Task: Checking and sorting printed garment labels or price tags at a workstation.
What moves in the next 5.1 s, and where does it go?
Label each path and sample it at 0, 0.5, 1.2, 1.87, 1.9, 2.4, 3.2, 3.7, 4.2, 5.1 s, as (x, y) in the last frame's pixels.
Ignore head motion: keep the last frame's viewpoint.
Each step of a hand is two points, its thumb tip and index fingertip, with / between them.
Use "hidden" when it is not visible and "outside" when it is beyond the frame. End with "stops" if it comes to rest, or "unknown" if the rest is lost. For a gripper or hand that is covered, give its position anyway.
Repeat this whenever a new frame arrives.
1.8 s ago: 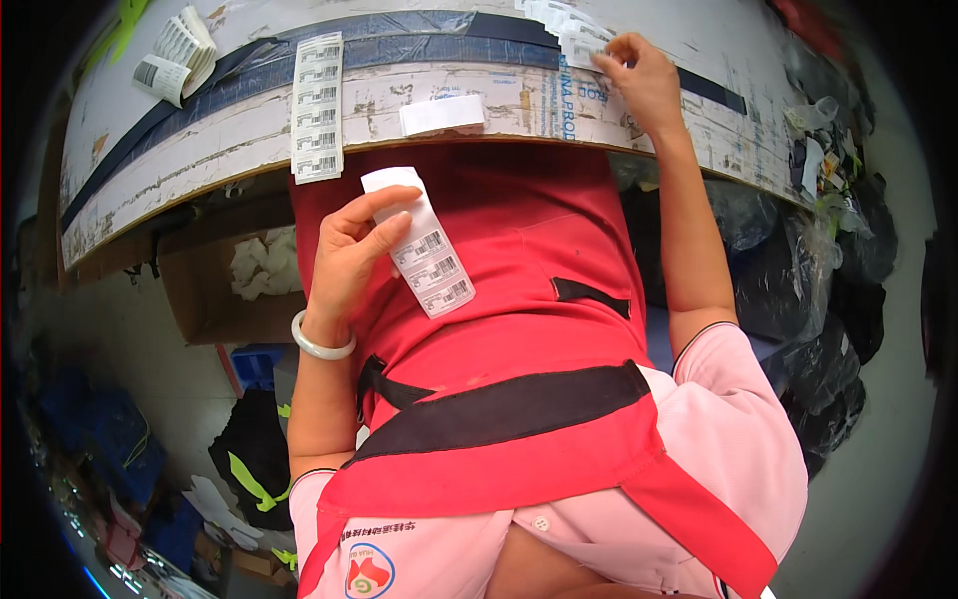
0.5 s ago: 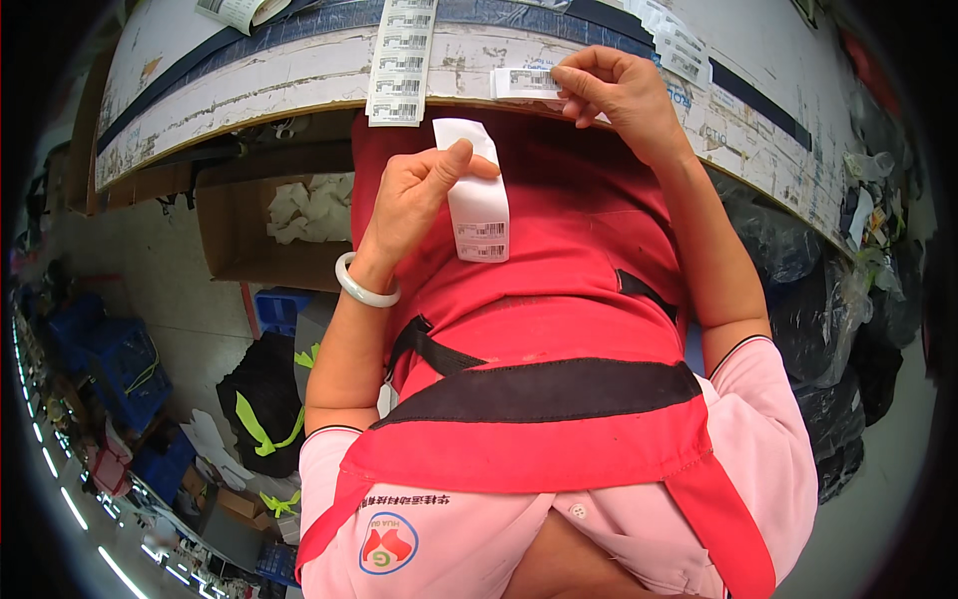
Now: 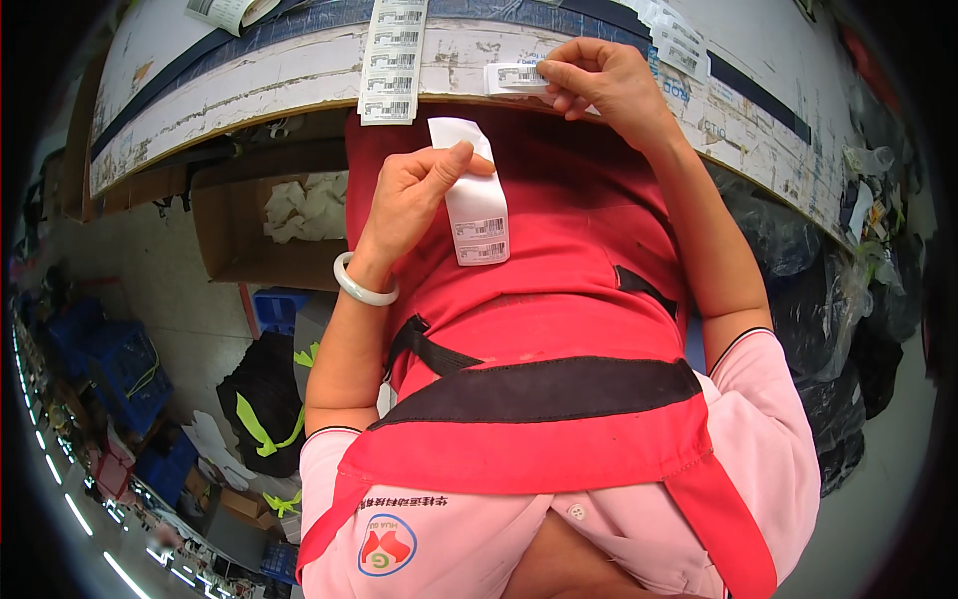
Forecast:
white label backing strip: (473, 192) (474, 194) (474, 190) (474, 150) (469, 146) (466, 145) (465, 161) (468, 163) (473, 162) (468, 148)
translucent barcode label: (519, 76) (517, 77) (639, 51) hidden hidden hidden hidden hidden hidden hidden
translucent barcode label: (479, 229) (480, 230) (483, 226) (490, 163) (486, 162) (506, 134) (518, 74) (517, 76) (529, 75) hidden
translucent barcode label: (482, 253) (482, 254) (493, 248) (505, 198) (502, 195) (493, 204) (480, 217) (481, 219) (490, 217) (493, 173)
left hand: (465, 149)/(485, 172) (468, 151)/(487, 173) (474, 177)/(485, 166) (488, 176)/(495, 153) (491, 180)/(497, 157) (470, 166)/(491, 181) (464, 154)/(486, 172) (469, 158)/(489, 174) (476, 162)/(494, 174) (494, 192)/(502, 172)
right hand: (545, 66)/(545, 72) (539, 65)/(541, 73) (668, 54)/(660, 56) (525, 188)/(520, 184) (521, 180)/(516, 178) (531, 120)/(528, 125) (540, 64)/(542, 72) (536, 65)/(541, 73) (559, 66)/(559, 70) (524, 179)/(525, 179)

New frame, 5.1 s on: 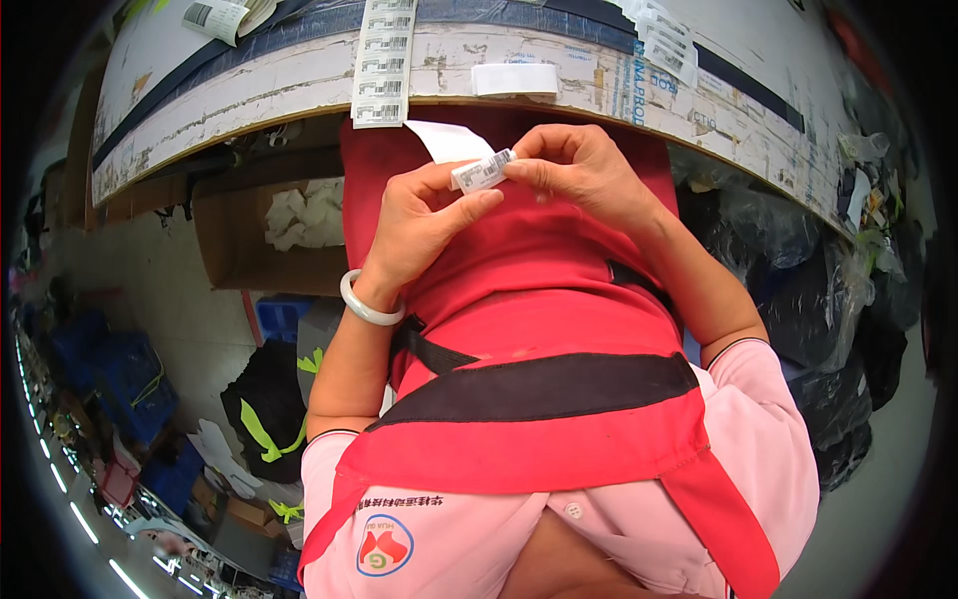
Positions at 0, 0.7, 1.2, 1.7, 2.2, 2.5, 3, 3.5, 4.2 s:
white label backing strip: (457, 147) (463, 169) (465, 171) (464, 169) (466, 178) (418, 204) hidden hidden hidden
white label backing strip: (383, 57) (383, 57) (383, 57) (383, 57) (383, 57) (383, 57) (383, 57) (379, 56) (433, 224)
translucent barcode label: (482, 171) (514, 74) (506, 77) (503, 76) (548, 68) (661, 56) hidden hidden hidden
left hand: (484, 189)/(492, 170) (453, 162)/(485, 183) (461, 164)/(485, 182) (461, 164)/(485, 181) (471, 186)/(486, 188) (406, 203)/(418, 178) (312, 228)/(310, 223) (324, 190)/(338, 182) (444, 173)/(454, 169)
right hand: (512, 175)/(515, 175) (538, 62)/(536, 69) (526, 64)/(529, 72) (524, 63)/(527, 71) (591, 56)/(582, 62) (676, 64)/(686, 69) (444, 119)/(437, 86) (401, 105)/(393, 100) (458, 151)/(455, 153)

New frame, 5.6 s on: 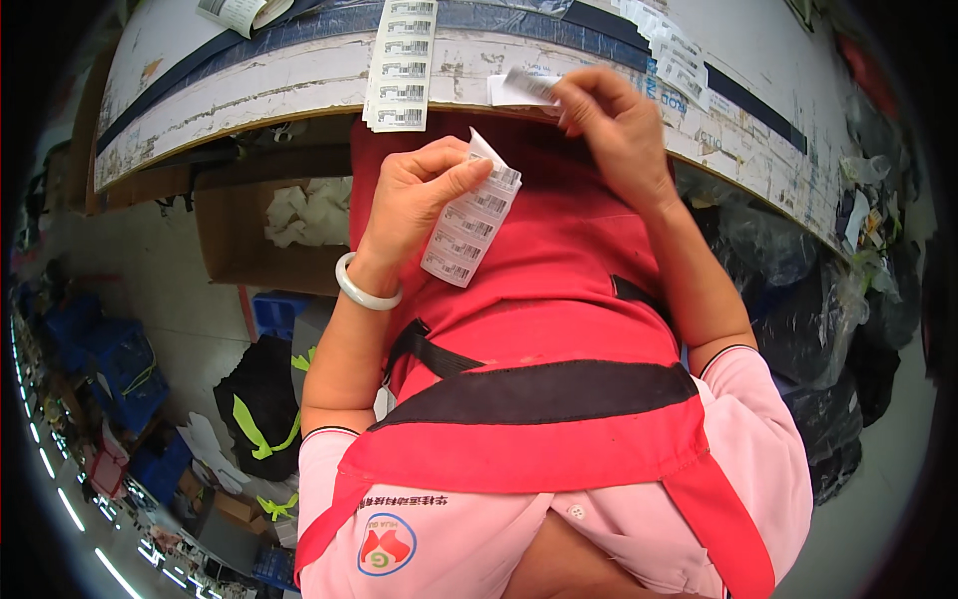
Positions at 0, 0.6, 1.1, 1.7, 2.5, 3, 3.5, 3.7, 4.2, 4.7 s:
white label backing strip: (470, 214) (460, 206) (459, 208) (455, 201) (461, 204) (463, 205) (465, 204) (471, 203) (479, 197) (465, 194)
translucent barcode label: (531, 85) (562, 37) (567, 55) (523, 89) (521, 91) (519, 90) (674, 79) (670, 77) hidden hidden
translucent barcode label: (498, 174) (477, 160) (476, 162) (469, 154) (477, 156) (478, 158) (479, 155) (487, 154) (495, 154) (482, 177)
translucent barcode label: (484, 201) (467, 189) (466, 192) (460, 182) (467, 185) (468, 187) (470, 182) (478, 182) (486, 182) (463, 182)
translucent barcode label: (470, 226) (458, 216) (457, 220) (454, 209) (459, 211) (461, 213) (463, 210) (470, 210) (477, 209) (464, 205)
translucent barcode label: (458, 250) (452, 242) (452, 245) (449, 235) (454, 237) (457, 237) (459, 236) (465, 237) (470, 233) (461, 226)
translucent barcode label: (448, 270) (446, 265) (446, 268) (446, 260) (450, 261) (452, 262) (456, 262) (461, 263) (463, 252) (458, 244)
left hand: (483, 167)/(490, 169) (455, 151)/(468, 156) (454, 153)/(470, 157) (446, 145)/(461, 147) (455, 147)/(468, 151) (456, 149)/(470, 151) (451, 146)/(468, 152) (463, 145)/(478, 149) (481, 157)/(486, 158) (447, 127)/(469, 149)
right hand: (561, 94)/(555, 97) (584, 69)/(581, 49) (587, 68)/(585, 60) (547, 83)/(548, 90) (539, 83)/(546, 91) (535, 83)/(544, 92) (682, 81)/(689, 92) (684, 85)/(711, 96) (518, 150)/(512, 151) (505, 175)/(508, 164)

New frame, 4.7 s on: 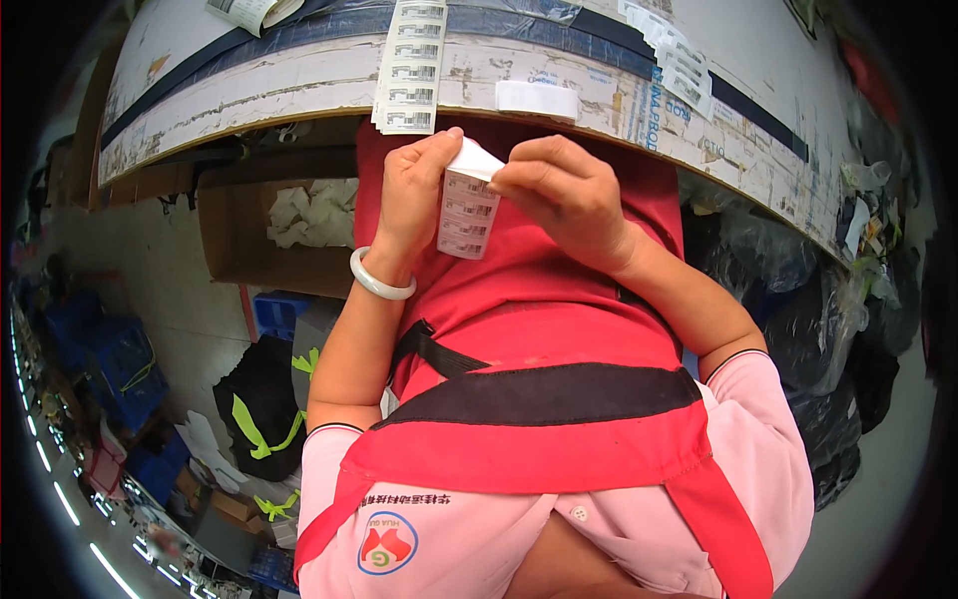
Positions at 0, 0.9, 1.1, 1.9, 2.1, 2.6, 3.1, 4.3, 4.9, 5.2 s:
white label backing strip: (470, 199) (475, 203) (473, 204) (472, 207) (470, 206) (473, 200) (494, 207) (483, 196) stops
translucent barcode label: (488, 183) (529, 97) (525, 96) (682, 82) (679, 91) hidden hidden hidden hidden hidden
translucent barcode label: (469, 187) (476, 190) (473, 191) (470, 197) (470, 197) (472, 197) (487, 189) (527, 94) (522, 96) (580, 86)
translucent barcode label: (469, 210) (474, 217) (472, 216) (471, 223) (472, 222) (477, 220) (498, 213) (484, 208) (485, 206) (485, 200)
translucent barcode label: (465, 231) (472, 239) (471, 240) (471, 244) (473, 245) (480, 240) (502, 235) (485, 230) stops
translucent barcode label: (463, 249) (472, 261) (470, 260) (472, 263) (474, 265) (483, 256) (505, 253) (486, 249) stops
left hand: (453, 132)/(475, 154) (453, 133)/(474, 152) (452, 133)/(473, 153) (443, 138)/(467, 156) (442, 139)/(466, 155) (452, 143)/(448, 104) (505, 204)/(505, 187) (482, 159)/(497, 165) (480, 159)/(495, 165) (475, 160)/(492, 147)
right hand: (511, 181)/(513, 170) (549, 88)/(550, 93) (548, 88)/(549, 95) (694, 80)/(693, 85) (684, 94)/(705, 91) (500, 200)/(499, 204) (518, 174)/(516, 173) (551, 88)/(551, 96) (545, 90)/(546, 96) (620, 83)/(609, 87)

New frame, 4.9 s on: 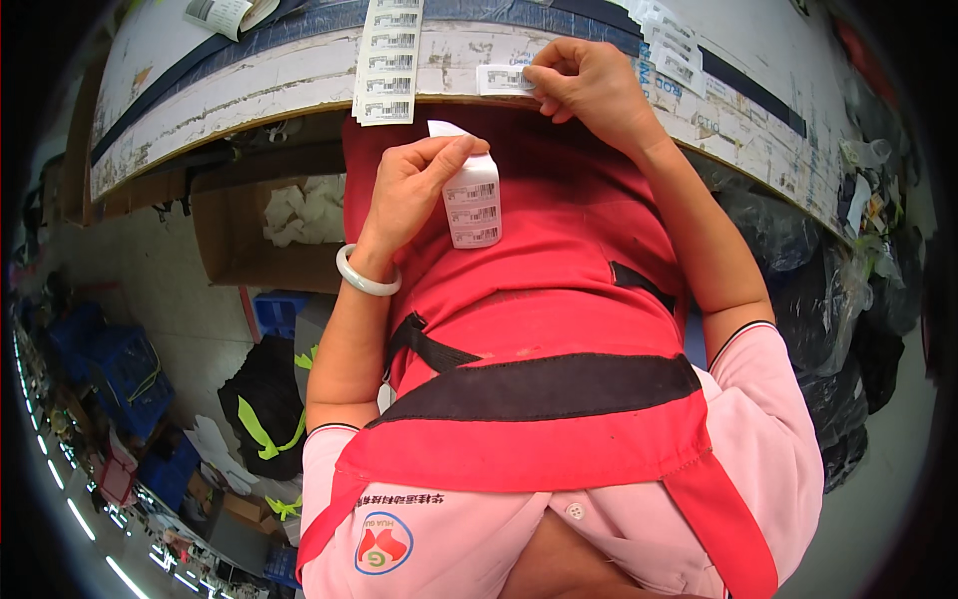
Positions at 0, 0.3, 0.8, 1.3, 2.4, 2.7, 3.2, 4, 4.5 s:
white label backing strip: (472, 184) (470, 183) (482, 181) (470, 171) (466, 174) (469, 176) (471, 175) (483, 179) (469, 162)
translucent barcode label: (506, 78) (565, 65) (664, 57) hidden hidden hidden hidden hidden hidden
translucent barcode label: (473, 192) (473, 185) (487, 180) (466, 166) (511, 75) (511, 77) (506, 77) (665, 59) hidden
translucent barcode label: (474, 216) (476, 210) (501, 207) (481, 191) (474, 207) (475, 209) (476, 206) (499, 196) (478, 174)
translucent barcode label: (476, 237) (479, 234) (514, 232) (486, 216) (476, 225) (477, 226) (476, 226) (516, 224) (496, 196)
left hand: (465, 144)/(481, 149) (459, 145)/(477, 131) (470, 162)/(480, 138) (479, 180)/(484, 159) (454, 143)/(478, 155) (457, 145)/(479, 157) (461, 146)/(482, 156) (478, 177)/(491, 159) (486, 188)/(493, 170)
right hand: (529, 70)/(531, 77) (606, 60)/(596, 65) (640, 82)/(655, 71) (500, 155)/(497, 157) (537, 66)/(536, 74) (536, 69)/(535, 76) (528, 69)/(531, 76) (646, 80)/(658, 79) (511, 161)/(508, 163)

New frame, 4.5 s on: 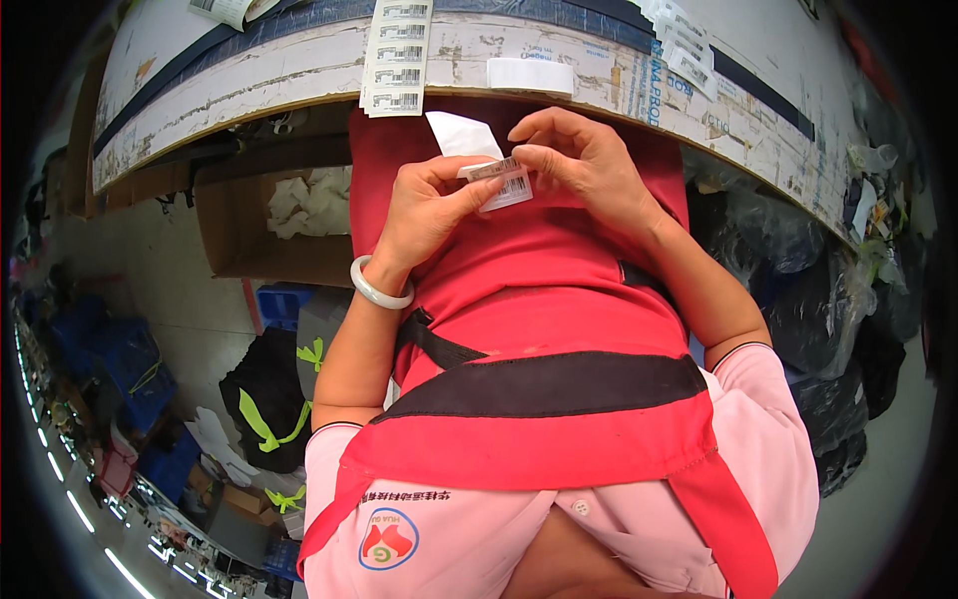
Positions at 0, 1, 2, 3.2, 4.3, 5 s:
translucent barcode label: (488, 169) (523, 71) (522, 72) hidden hidden hidden
translucent barcode label: (506, 192) (492, 221) (496, 222) (486, 173) (522, 72) (519, 72)
left hand: (496, 184)/(502, 166) (475, 157)/(495, 169) (480, 160)/(499, 168) (494, 184)/(503, 176) (457, 146)/(491, 176) (464, 148)/(493, 180)
right hand: (522, 158)/(518, 159) (545, 61)/(546, 68) (547, 62)/(547, 71) (518, 175)/(516, 180) (545, 64)/(545, 67) (540, 64)/(542, 70)

